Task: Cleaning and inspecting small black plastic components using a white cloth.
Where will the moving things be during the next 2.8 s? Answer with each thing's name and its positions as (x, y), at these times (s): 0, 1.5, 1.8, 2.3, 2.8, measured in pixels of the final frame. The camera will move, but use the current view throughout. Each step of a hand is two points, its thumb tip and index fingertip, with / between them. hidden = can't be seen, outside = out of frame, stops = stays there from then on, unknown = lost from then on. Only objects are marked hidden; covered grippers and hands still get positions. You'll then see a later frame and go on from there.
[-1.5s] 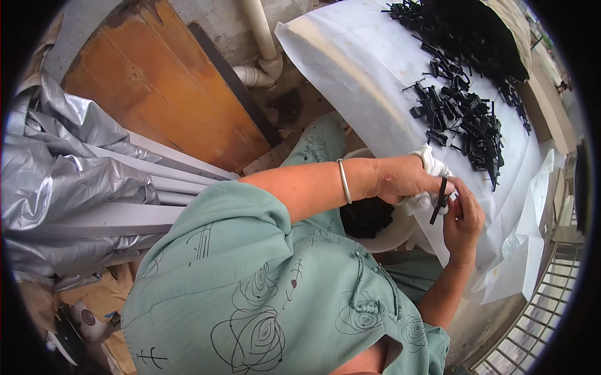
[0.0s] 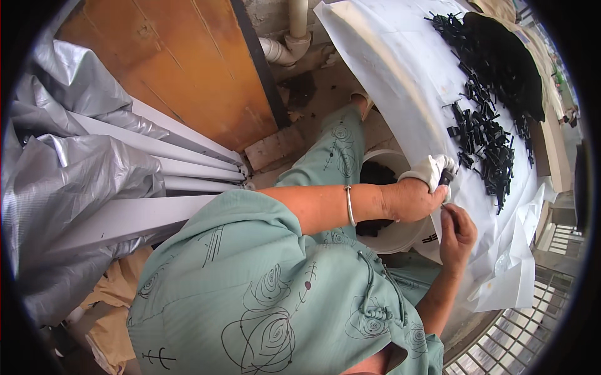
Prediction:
white cloth: (430, 171) (443, 172) (438, 160) (426, 164) (434, 165)
small black plastic component: (447, 176) (464, 191) (456, 176) (447, 181) (449, 176)
left hand: (444, 190)/(451, 176) (448, 185)/(463, 174) (450, 179)/(461, 167) (446, 188)/(453, 177) (451, 186)/(461, 169)
right hand: (443, 211)/(448, 203) (456, 196)/(465, 180) (438, 202)/(447, 191) (455, 185)/(450, 195) (454, 189)/(447, 195)

